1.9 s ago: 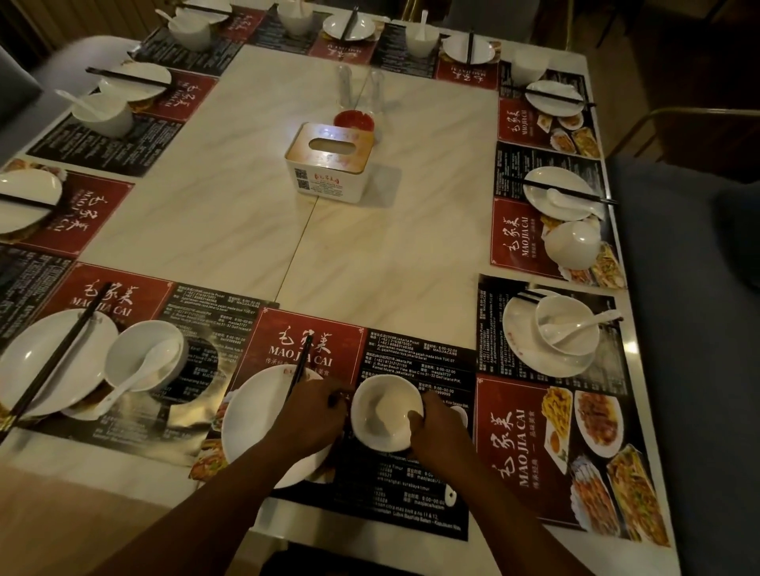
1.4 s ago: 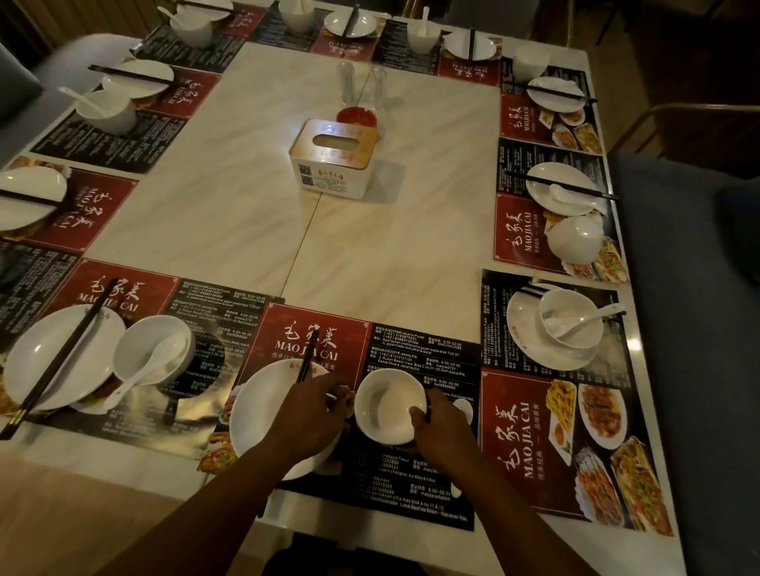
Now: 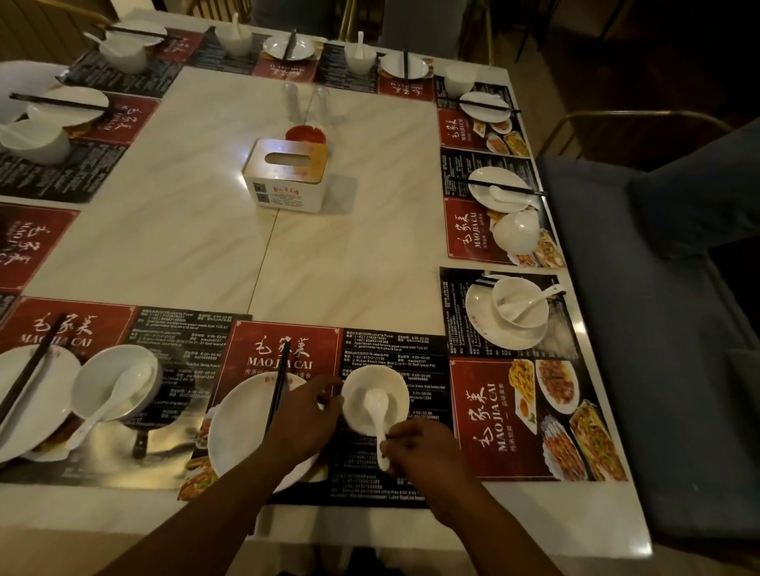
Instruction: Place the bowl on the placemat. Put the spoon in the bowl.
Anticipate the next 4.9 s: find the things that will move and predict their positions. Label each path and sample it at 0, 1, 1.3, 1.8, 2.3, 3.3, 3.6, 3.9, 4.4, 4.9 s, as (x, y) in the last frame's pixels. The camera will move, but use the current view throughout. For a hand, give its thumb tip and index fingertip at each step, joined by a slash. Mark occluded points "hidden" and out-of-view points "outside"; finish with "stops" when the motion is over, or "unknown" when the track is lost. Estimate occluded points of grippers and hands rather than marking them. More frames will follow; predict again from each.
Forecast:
white bowl: (520, 303) (520, 303) (520, 303) (520, 303) (520, 303) (520, 303) (522, 302) (518, 304) (499, 385) (470, 416)
white ceramic spoon: (530, 302) (530, 302) (530, 302) (530, 302) (530, 302) (530, 302) (532, 299) (537, 282) (490, 318) (451, 371)
left hand: (342, 394)/(344, 378) (331, 405)/(352, 389) (332, 407)/(352, 394) (388, 354)/(397, 341) (520, 388)/(518, 383) (506, 328)/(485, 322) (524, 302)/(494, 306) (519, 315)/(492, 306) (509, 405)/(483, 405) (480, 440)/(451, 449)
right hand: (385, 449)/(391, 437) (406, 422)/(405, 402) (404, 428)/(405, 407) (492, 409)/(493, 402) (595, 384)/(591, 379) (534, 290)/(530, 281) (546, 292)/(546, 286) (557, 264)/(552, 263) (531, 319)/(523, 320) (490, 369)/(486, 369)

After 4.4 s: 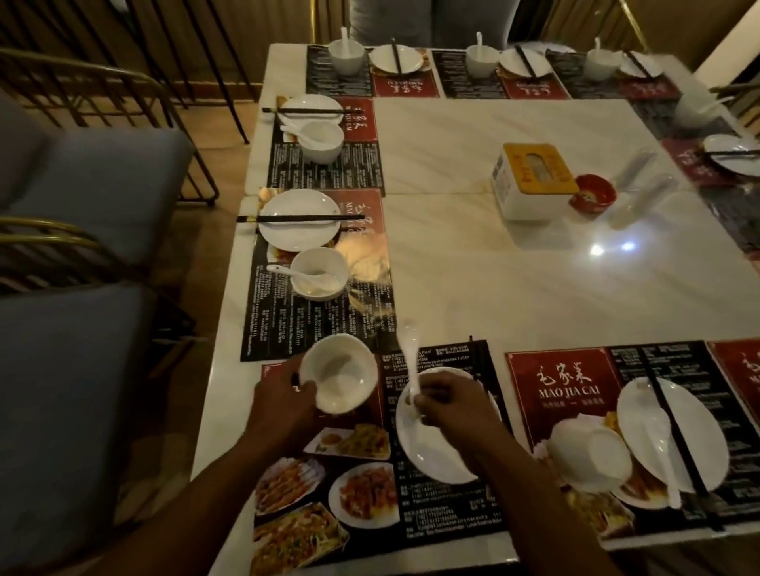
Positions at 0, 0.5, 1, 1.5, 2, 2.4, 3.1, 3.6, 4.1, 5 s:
white bowl: (338, 374) (312, 355) (313, 348) stops
white ceramic spoon: (411, 360) (362, 352) stops
small white plate: (446, 425) (446, 425) (446, 425) (446, 425) (444, 427) (381, 468) (337, 485) (328, 479) stops
black chopstick: (482, 392) (482, 392) (482, 392) (482, 392) (480, 397) (461, 413) (445, 425) stops
black chopstick: (492, 394) (492, 394) (492, 394) (492, 394) (507, 403) (477, 408) (472, 424) stops
left hand: (317, 380)/(316, 354) (289, 362)/(283, 339) (292, 350)/(284, 332) (391, 414)/(389, 409) (405, 438)/(400, 422) (334, 479)/(330, 457) (287, 475)/(287, 457) (280, 470)/(276, 458) (279, 467)/(275, 453) (278, 463)/(273, 450)
right hand: (418, 406)/(411, 391) (364, 384)/(365, 382) (345, 372)/(361, 386) (470, 431)/(484, 427) (489, 421)/(495, 425) (463, 427)/(473, 432) (389, 442)/(386, 439) (380, 462)/(378, 453) stops

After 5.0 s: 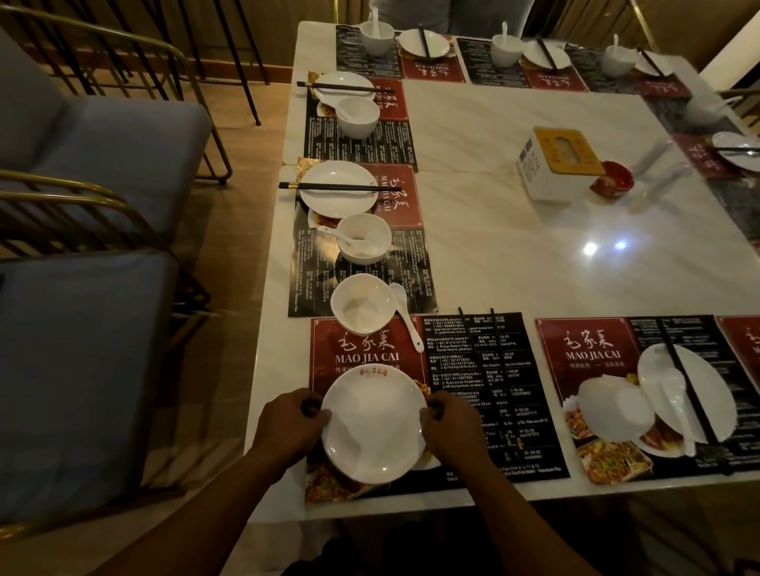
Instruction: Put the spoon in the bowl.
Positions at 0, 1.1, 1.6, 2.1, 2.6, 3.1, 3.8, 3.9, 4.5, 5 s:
black chopstick: (481, 386) (481, 386) (481, 386) (447, 399) (374, 428) (365, 431) (370, 430) (370, 430) (379, 422) (379, 422)
black chopstick: (507, 386) (507, 386) (507, 386) (507, 386) (512, 381) (428, 425) (379, 420) stops
left hand: (331, 407)/(324, 397) (333, 409)/(324, 400) (433, 366)/(434, 357) (460, 375)/(459, 367) (382, 408)/(375, 396) (369, 417)/(369, 415) (371, 406)/(366, 409) (362, 401)/(359, 408) (332, 389)/(332, 380) (332, 391)/(331, 380)
right hand: (423, 409)/(421, 403) (427, 404)/(423, 399) (485, 387)/(484, 382) (459, 400)/(453, 396) (509, 388)/(512, 384) (425, 429)/(431, 421) (372, 424)/(383, 416) (364, 432)/(381, 422) (375, 441)/(386, 429) (372, 437)/(384, 425)

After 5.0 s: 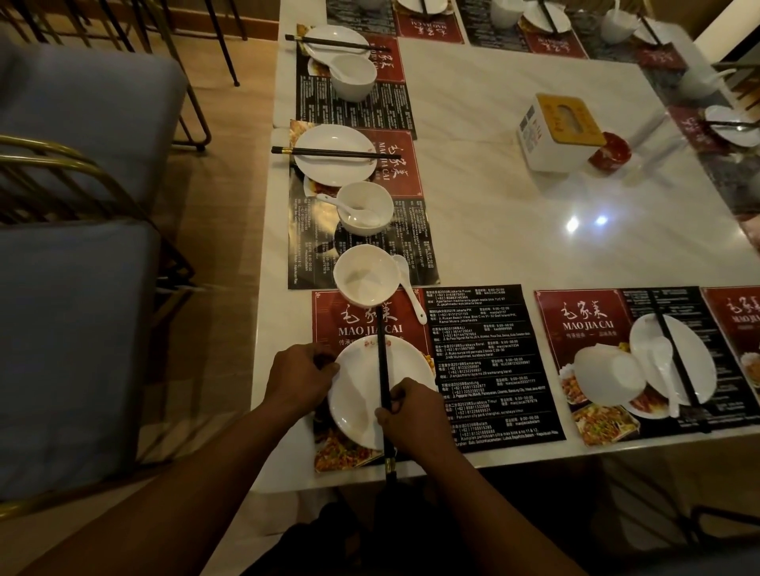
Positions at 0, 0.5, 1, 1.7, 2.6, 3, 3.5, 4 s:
white bowl: (366, 276) (366, 276) (366, 276) (366, 275) (484, 338) (488, 351) stops
left hand: (336, 363)/(335, 352) (336, 360)/(333, 351) (337, 355)/(331, 347) (343, 282)/(336, 271) (466, 344)/(457, 313) (468, 360)/(461, 329) (460, 353)/(454, 329) (458, 356)/(451, 331)
right hand: (378, 407)/(389, 395) (377, 406)/(389, 396) (375, 405)/(390, 398) (390, 265)/(395, 262) (497, 314)/(486, 311) (500, 327)/(487, 321) (502, 332)/(490, 324) (500, 334)/(489, 328)

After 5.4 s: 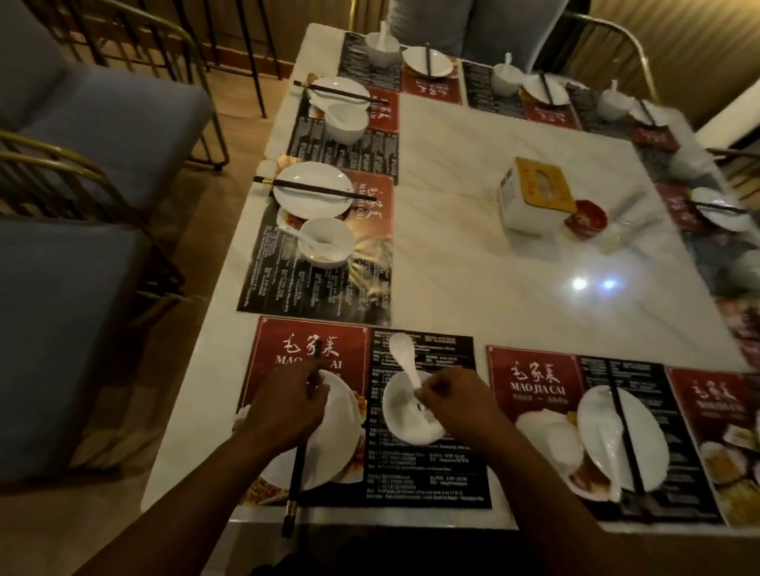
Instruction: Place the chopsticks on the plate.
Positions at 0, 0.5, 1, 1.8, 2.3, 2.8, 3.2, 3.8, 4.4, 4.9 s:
white ceramic spoon: (408, 362) (415, 428) stops
white bowl: (550, 443) (550, 443) (550, 443) (550, 443) (550, 443) (550, 443) (545, 444) (526, 436) (662, 380) (639, 383)
left hand: (327, 380)/(329, 361) (320, 381)/(326, 361) (312, 383)/(317, 361) (323, 379)/(328, 358) (375, 410)/(392, 394) (387, 380)/(397, 367) (519, 384)/(516, 366) (539, 416)/(528, 393) (585, 407)/(574, 381) (604, 424)/(596, 412)
right hand: (416, 390)/(417, 403) (420, 449)/(419, 452) (435, 425)/(440, 433) (444, 427)/(450, 421) (444, 422)/(445, 419) (481, 418)/(481, 412) (567, 422)/(567, 390) (558, 465)/(544, 403) (674, 399)/(689, 352) (652, 406)/(657, 353)

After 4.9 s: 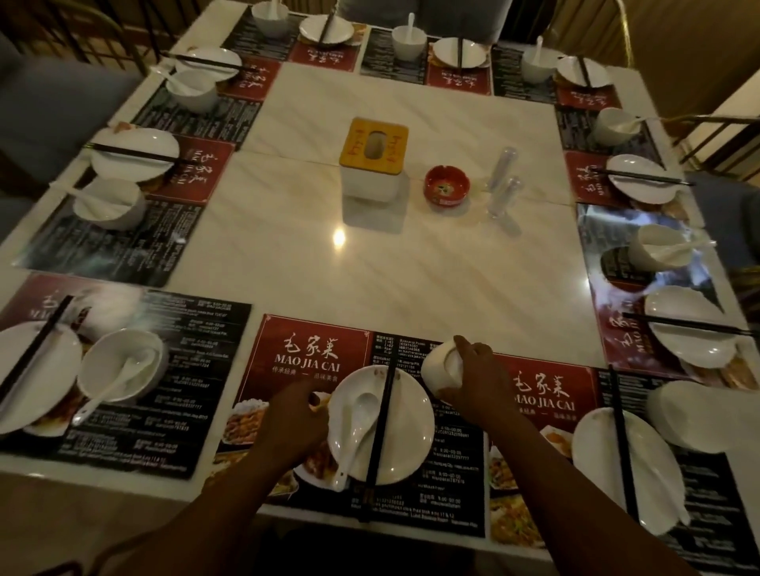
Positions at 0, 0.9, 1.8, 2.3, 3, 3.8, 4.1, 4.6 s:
white ceramic spoon: (357, 433) (348, 414) (306, 326) (301, 331) stops
small white plate: (381, 424) (381, 424) (381, 424) (378, 426) (301, 435) (296, 430) stops
pair of black chopsticks: (382, 425) (382, 426) (408, 430) (450, 434) (421, 422) (410, 430) (410, 430) (424, 430)
left hand: (339, 404)/(335, 390) (335, 424)/(334, 404) (298, 331)/(290, 322) (337, 403)/(340, 389) (258, 410)/(266, 391) (251, 403)/(258, 390) (252, 400)/(259, 387) (275, 385)/(279, 371)
right hand: (434, 393)/(461, 335) (391, 431)/(393, 423) (404, 433)/(411, 421) (448, 446)/(448, 428) (412, 431)/(419, 426) (350, 434)/(350, 423) (352, 432)/(351, 421) (423, 453)/(428, 454)

